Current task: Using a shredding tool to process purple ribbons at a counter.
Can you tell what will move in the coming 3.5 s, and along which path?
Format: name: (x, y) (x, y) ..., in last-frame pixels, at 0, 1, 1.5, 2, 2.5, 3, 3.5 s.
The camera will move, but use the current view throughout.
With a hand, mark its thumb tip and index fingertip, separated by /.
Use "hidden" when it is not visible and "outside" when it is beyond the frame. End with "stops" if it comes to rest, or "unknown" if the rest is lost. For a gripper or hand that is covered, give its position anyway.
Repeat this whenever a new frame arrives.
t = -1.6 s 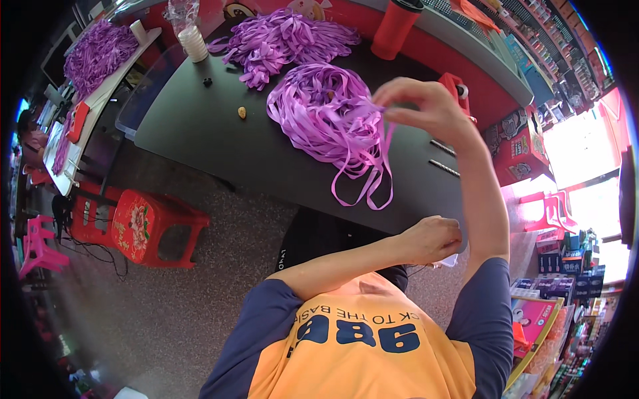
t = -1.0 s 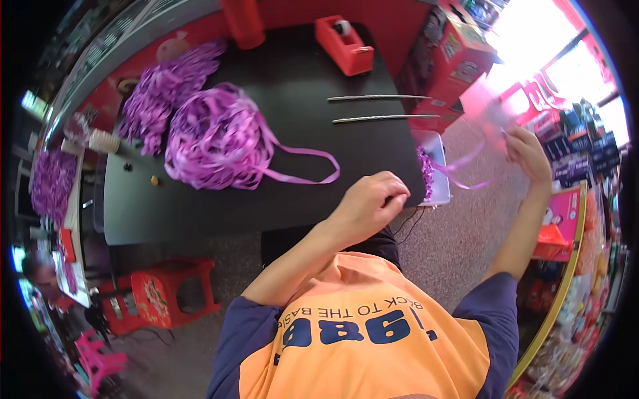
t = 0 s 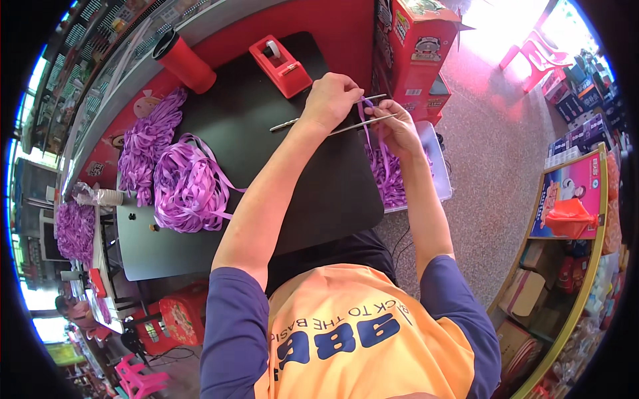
purple ribbon strip: (365, 112) (359, 113) (361, 131) (356, 146) (373, 165) (397, 180) (400, 99)
right hand: (379, 108)/(381, 107) (360, 112)/(360, 102) (370, 156)/(369, 152) (363, 179)/(365, 171) (391, 231)/(391, 226) (432, 271)/(427, 259) (497, 69)/(451, 44)

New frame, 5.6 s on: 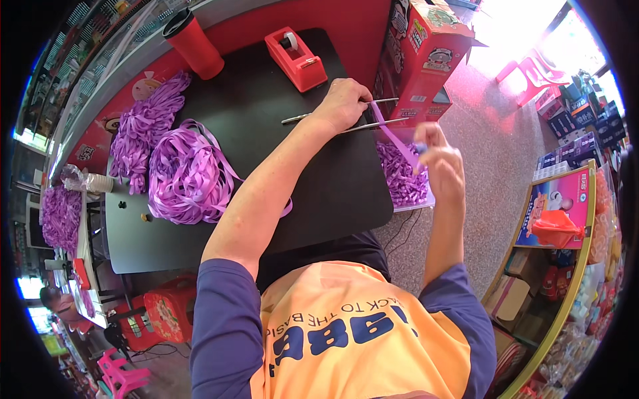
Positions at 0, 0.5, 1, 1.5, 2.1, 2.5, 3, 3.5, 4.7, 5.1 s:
purple ribbon strip: (393, 138) (387, 148) (387, 125) (374, 94) (376, 106) (377, 117) (381, 115) (379, 112) (374, 107) (378, 105)
left hand: (367, 104)/(368, 98) (365, 105)/(368, 101) (365, 104)/(367, 101) (366, 105)/(364, 102) (367, 104)/(364, 102) (365, 104)/(362, 101) (406, 134)/(408, 129) (385, 113)/(387, 106) (382, 108)/(401, 101) (384, 109)/(399, 104)
right hand: (444, 160)/(418, 164) (400, 200)/(398, 197) (446, 139)/(416, 135) (390, 52)/(364, 60) (380, 74)/(364, 79) (401, 134)/(382, 136) (411, 113)/(390, 128) (420, 112)/(393, 129) (314, 43)/(320, 47) (323, 37)/(329, 42)

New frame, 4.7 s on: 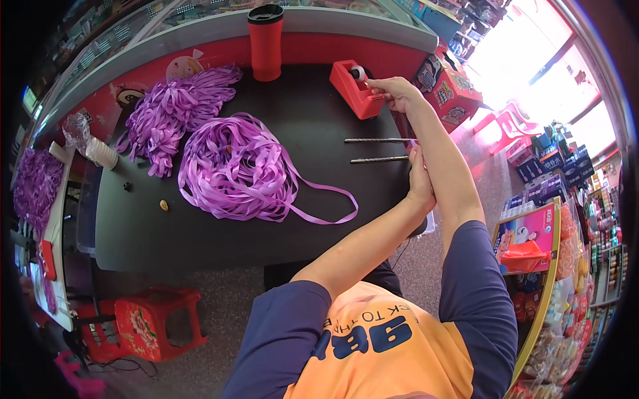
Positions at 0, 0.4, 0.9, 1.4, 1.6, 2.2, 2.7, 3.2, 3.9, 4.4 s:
small piece of clear tape: (363, 80) (373, 77) (376, 96) (375, 96) (386, 113) (435, 144) (434, 147) (430, 154) hidden hidden
left hand: (419, 146)/(431, 143) (418, 147)/(427, 145) (418, 147)/(432, 144) (416, 147)/(431, 145) (419, 148)/(430, 146) (433, 155)/(431, 156) (432, 155)/(432, 156) (431, 156)/(431, 156) (422, 163)/(423, 158) (429, 170)/(432, 169)
right hand: (368, 81)/(371, 86) (381, 79)/(382, 85) (383, 98)/(383, 103) (377, 100)/(379, 104) (390, 108)/(390, 117) (441, 134)/(435, 154) (440, 138)/(434, 157) (445, 149)/(431, 154) (417, 143)/(415, 146) (412, 148)/(416, 149)

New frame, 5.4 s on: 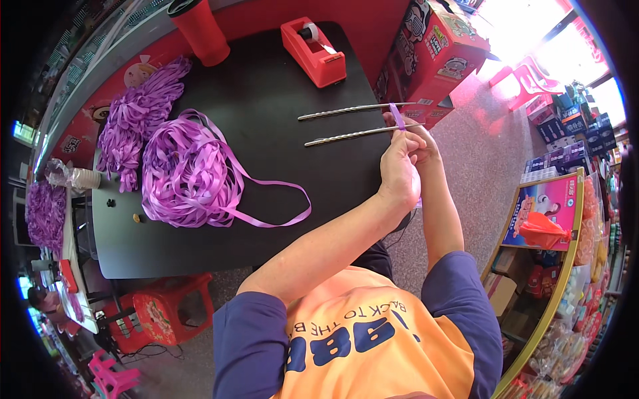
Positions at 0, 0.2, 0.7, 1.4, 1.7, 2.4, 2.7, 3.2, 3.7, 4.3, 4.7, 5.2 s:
left hand: (415, 143)/(415, 142) (413, 143)/(414, 143) (413, 142)/(411, 140) (410, 142)/(411, 141) (410, 142)/(411, 141) (408, 140)/(408, 140) (410, 142)/(410, 141) (411, 142)/(411, 140) (412, 141)/(412, 139) (455, 193)/(460, 191) (372, 265)/(386, 260) outside
right hand: (403, 121)/(390, 118) (406, 116)/(395, 116) (410, 107)/(397, 117) (413, 110)/(405, 114) (415, 107)/(409, 113) (392, 119)/(385, 118) (395, 117)/(390, 120) (401, 108)/(408, 110) (405, 110)/(409, 115) (399, 98)/(400, 95) (395, 107)/(392, 105) (414, 148)/(411, 148)

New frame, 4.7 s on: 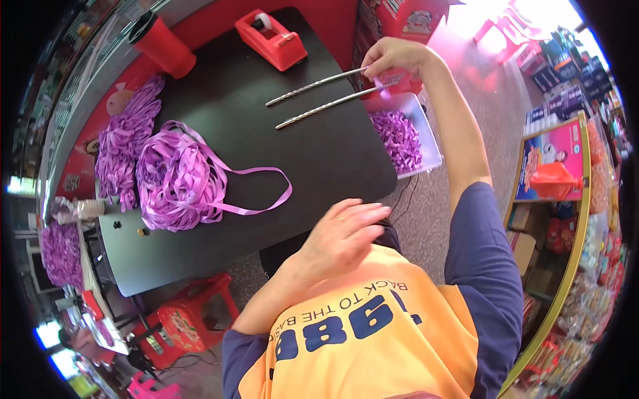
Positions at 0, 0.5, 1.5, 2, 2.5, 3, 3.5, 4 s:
purple ribbon strip: hidden hidden hidden hidden (179, 150) (206, 190) (424, 228) (410, 69)
left hand: (366, 237)/(379, 231) outside outside (290, 306)/(289, 303) (295, 283)/(297, 283) (294, 287)/(292, 286) (283, 295)/(280, 294) (317, 216)/(322, 206)
right hand: (368, 74)/(365, 74) (402, 114)/(400, 115) (199, 135)/(200, 126) (185, 150)/(182, 142) (184, 148)/(180, 141) (229, 167)/(233, 165) (471, 205)/(467, 204) (416, 64)/(412, 63)

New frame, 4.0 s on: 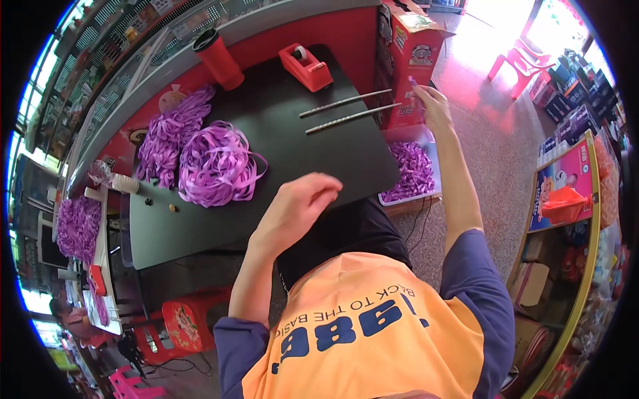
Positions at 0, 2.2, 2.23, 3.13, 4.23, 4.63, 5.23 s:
purple ribbon strip: (413, 95) (371, 118) (370, 118) (366, 137) (364, 136) (365, 137) (403, 157)
left hand: (330, 194)/(335, 188) (367, 97)/(364, 97) (367, 97)/(364, 97) (366, 96)/(364, 96) (365, 97)/(363, 95) (365, 96)/(363, 96) (370, 95)/(368, 96)
right hand: (418, 90)/(415, 90) (367, 109)/(364, 103) (367, 109)/(364, 104) (371, 162)/(369, 164) (373, 169)/(373, 163) (370, 177)/(370, 172) (439, 225)/(436, 222)

